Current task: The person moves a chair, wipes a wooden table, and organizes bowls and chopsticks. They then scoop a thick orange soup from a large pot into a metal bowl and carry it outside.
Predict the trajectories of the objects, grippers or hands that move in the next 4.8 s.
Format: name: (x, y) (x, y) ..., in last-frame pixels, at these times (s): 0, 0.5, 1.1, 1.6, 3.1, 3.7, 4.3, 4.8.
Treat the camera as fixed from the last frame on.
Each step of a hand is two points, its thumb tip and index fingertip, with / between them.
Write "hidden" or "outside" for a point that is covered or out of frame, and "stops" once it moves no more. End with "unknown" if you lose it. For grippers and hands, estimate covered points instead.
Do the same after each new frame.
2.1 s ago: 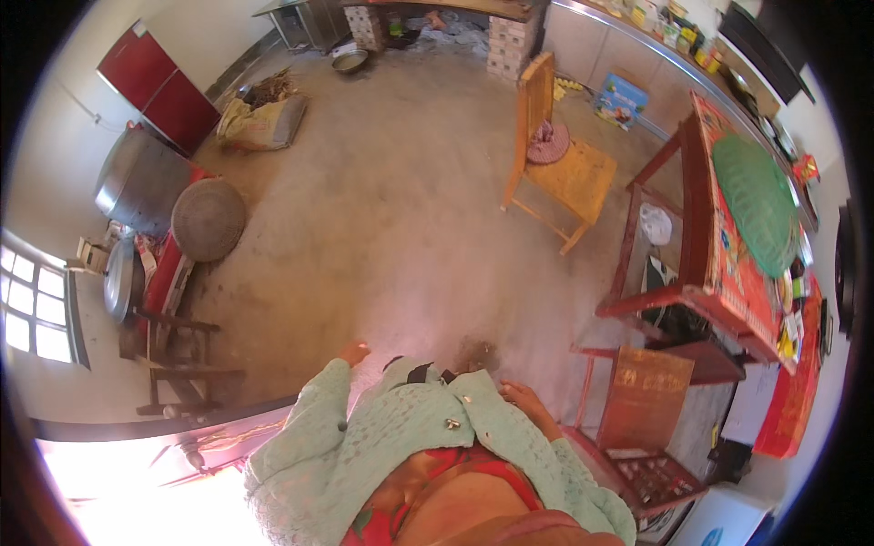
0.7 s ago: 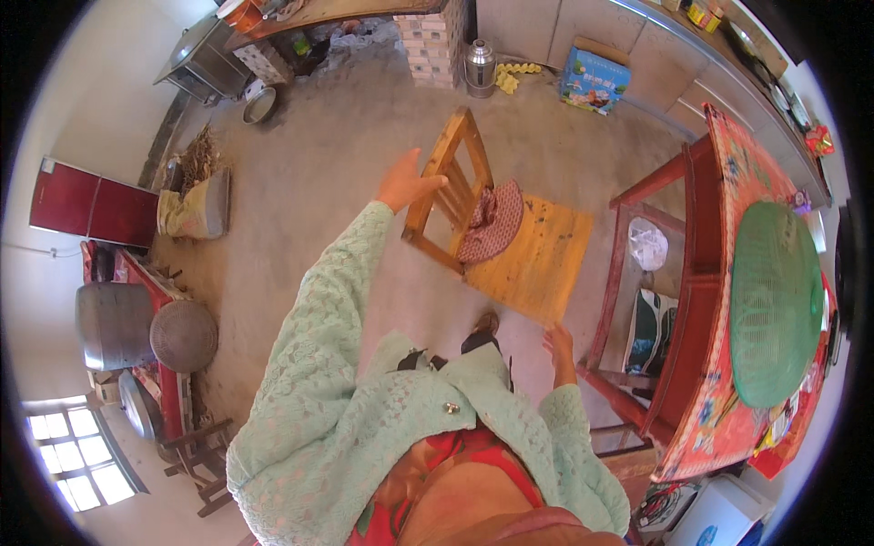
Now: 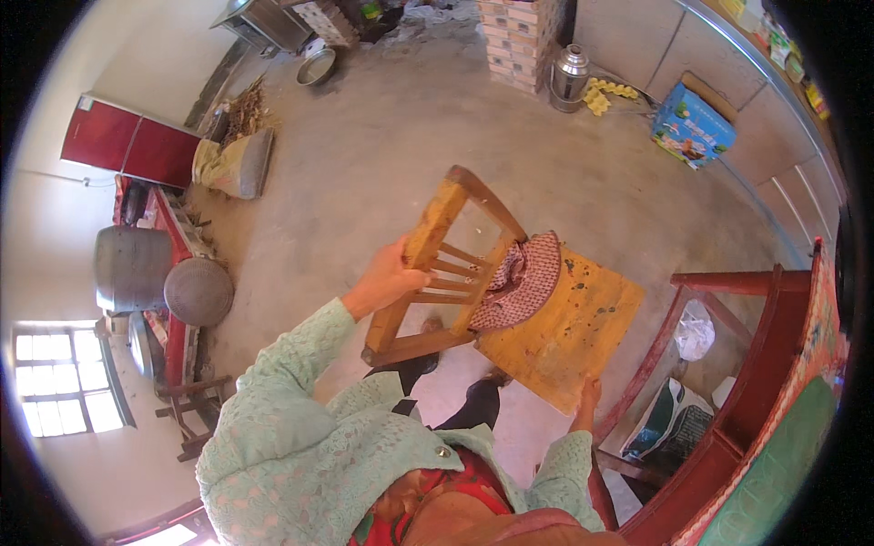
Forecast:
yellow wooden chair: (505, 303) (495, 303) (425, 288) (361, 219) (386, 120) (369, 69) (356, 92) (353, 96)
red patterned cloth hat: (519, 281) (492, 283) (408, 275) (348, 199) (381, 122) (362, 76) (366, 129) (362, 125)
left hand: (426, 276)/(429, 243) (368, 325)/(367, 296) (268, 335)/(271, 312) (212, 267)/(216, 250) (302, 146)/(297, 151) (328, 91)/(320, 96) (330, 135)/(333, 135) (301, 231)/(303, 231)
right hand: (585, 375)/(589, 373) (600, 352)/(604, 350) (578, 300)/(576, 300) (520, 183)/(516, 190) (467, 81)/(484, 88) (353, 47)/(351, 55) (343, 98)/(340, 80) (349, 97)/(351, 81)

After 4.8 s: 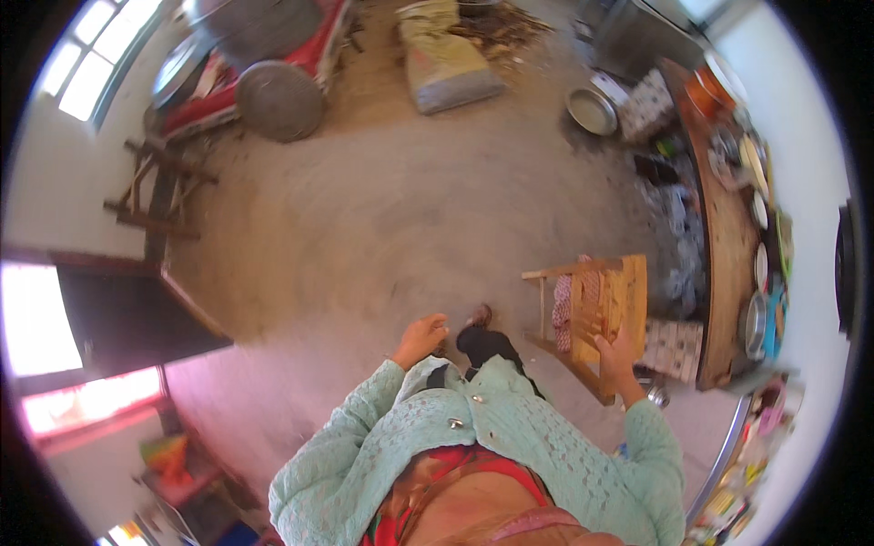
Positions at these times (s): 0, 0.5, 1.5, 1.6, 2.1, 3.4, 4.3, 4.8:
yellow wooden chair: (598, 317) (632, 296) (614, 275) (616, 275) (631, 277) (704, 205) hidden hidden
red patterned cloth hat: (568, 308) (603, 287) (596, 279) (596, 281) (606, 279) hidden hidden hidden
long-handled metal ladle: (726, 147) (726, 147) (726, 147) (726, 147) (726, 147) (727, 144) (740, 137) (764, 116)
left hand: (445, 331)/(443, 318) (473, 273)/(470, 261) (515, 123)/(517, 120) (546, 128)/(550, 127) (589, 120)/(589, 121) (655, 103)/(653, 104) (708, 77)/(697, 66) (717, 80)/(707, 73)
right hand: (597, 338)/(614, 317) (586, 353)/(604, 326) (569, 355)/(590, 342) (565, 356)/(587, 341) (575, 340)/(588, 321) (719, 174)/(708, 173) (735, 163)/(730, 174) (769, 140)/(764, 151)

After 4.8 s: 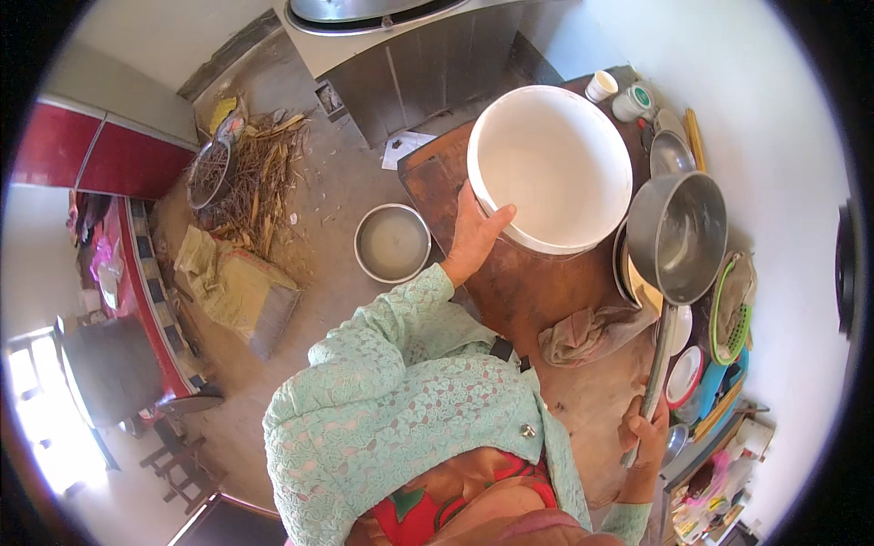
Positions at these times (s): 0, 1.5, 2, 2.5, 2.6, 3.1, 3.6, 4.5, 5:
long-handled metal ladle: (676, 248) (544, 182) (550, 183) (556, 181) (560, 172) (579, 133) (587, 112) stops
orange and white bucket: (549, 171) (544, 176) (543, 175) (541, 171) (542, 156) (565, 110) (579, 102) stops
small pinkish rag: (590, 189) (590, 189) (590, 189) (590, 189) (590, 189) (590, 189) (590, 189) (597, 198) (516, 209)
left hand: (512, 209)/(489, 176) (508, 215)/(485, 180) (503, 213)/(481, 183) (506, 213)/(495, 188) (502, 191)/(496, 170) (522, 109)/(520, 106) (530, 80)/(529, 88) (488, 241)/(480, 211) (489, 241)/(482, 214)
right hand: (634, 418)/(641, 380) (577, 237)/(576, 241) (564, 230)/(554, 230) (610, 300)/(596, 283) (611, 329)/(595, 318) (583, 378)/(570, 369) (569, 340)/(561, 331) (589, 196)/(604, 189) (510, 225)/(520, 208)

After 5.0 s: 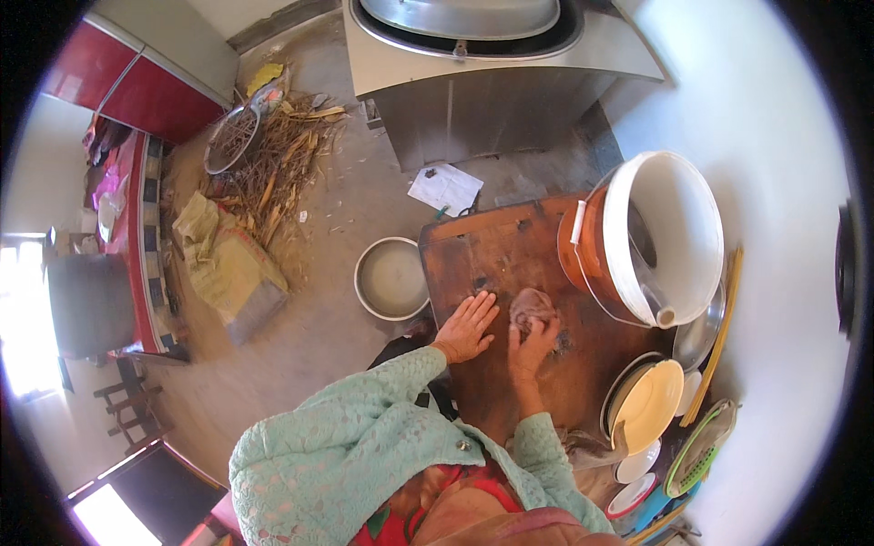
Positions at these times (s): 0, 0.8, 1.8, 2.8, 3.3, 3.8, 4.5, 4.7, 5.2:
small pinkish rag: (533, 311) (452, 257) (526, 444) (567, 482) stops
beige dish towel with red stripes: (590, 448) (590, 448) (590, 448) (524, 439) (510, 365) stops
yellow enamel basin stack: (647, 405) (647, 405) (647, 405) (647, 405) (647, 405) (646, 405) (702, 380) (721, 360) (714, 334)
left hand: (493, 336)/(496, 305) (489, 340)/(492, 313) (481, 322)/(488, 296) (497, 415)/(520, 408) (577, 374)/(584, 357) (607, 378)/(605, 376) (660, 349)/(661, 346) (685, 335)/(682, 332) (688, 313)/(680, 305)
right hand: (520, 325)/(537, 313) (452, 276)/(450, 251) (489, 430)/(500, 425) (540, 463)/(558, 456) (544, 461)/(570, 464) (541, 459)/(568, 461) stops

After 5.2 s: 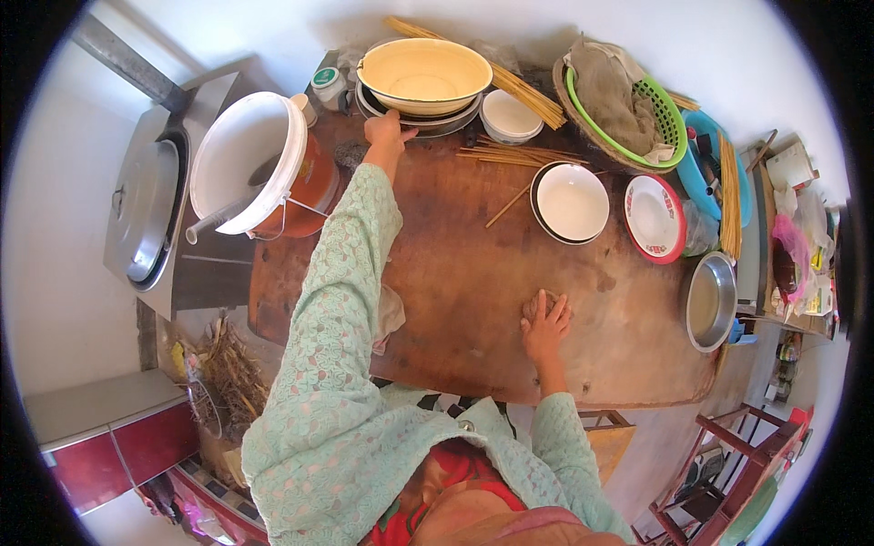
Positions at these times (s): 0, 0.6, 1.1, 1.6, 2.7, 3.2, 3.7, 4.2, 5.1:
stacked white bowls with dark rims: (569, 202) (569, 202) (569, 202) (572, 201) (596, 213) stops
bunch of wooden chopsticks: (516, 154) (516, 154) (516, 154) (516, 154) (523, 155) (503, 194) (482, 239) stops
brown-beige steamer cloth: (609, 96) (609, 96) (609, 96) (609, 96) (609, 96) (609, 96) (609, 96) (609, 96) (626, 86)
left hand: (396, 108)/(394, 114) (398, 109)/(394, 116) (400, 129)/(386, 131) (541, 200)/(521, 189) (541, 195)/(543, 149) (526, 206)/(522, 192) (499, 240)/(487, 222) (497, 245)/(484, 226) unknown

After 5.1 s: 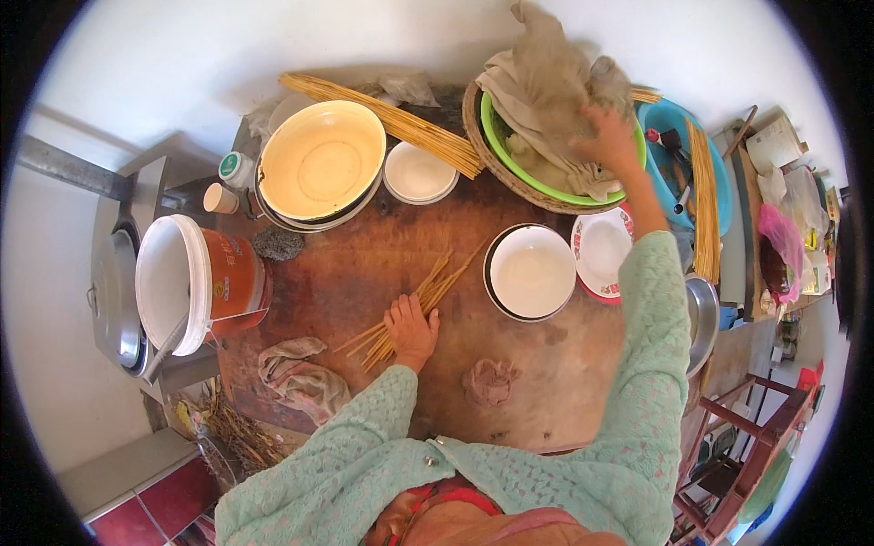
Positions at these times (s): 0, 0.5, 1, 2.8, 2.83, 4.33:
brown-beige steamer cloth: (560, 98) (563, 78) (536, 89) (539, 117) (540, 117) (566, 80)
green plastic colander: (561, 143) (556, 144) (549, 143) (559, 136) (559, 135) (589, 107)
right hand: (581, 139)/(591, 112) (608, 94)/(611, 76) (572, 131)/(580, 113) (614, 188)/(616, 194) (614, 188)/(616, 194) (650, 175)/(643, 164)

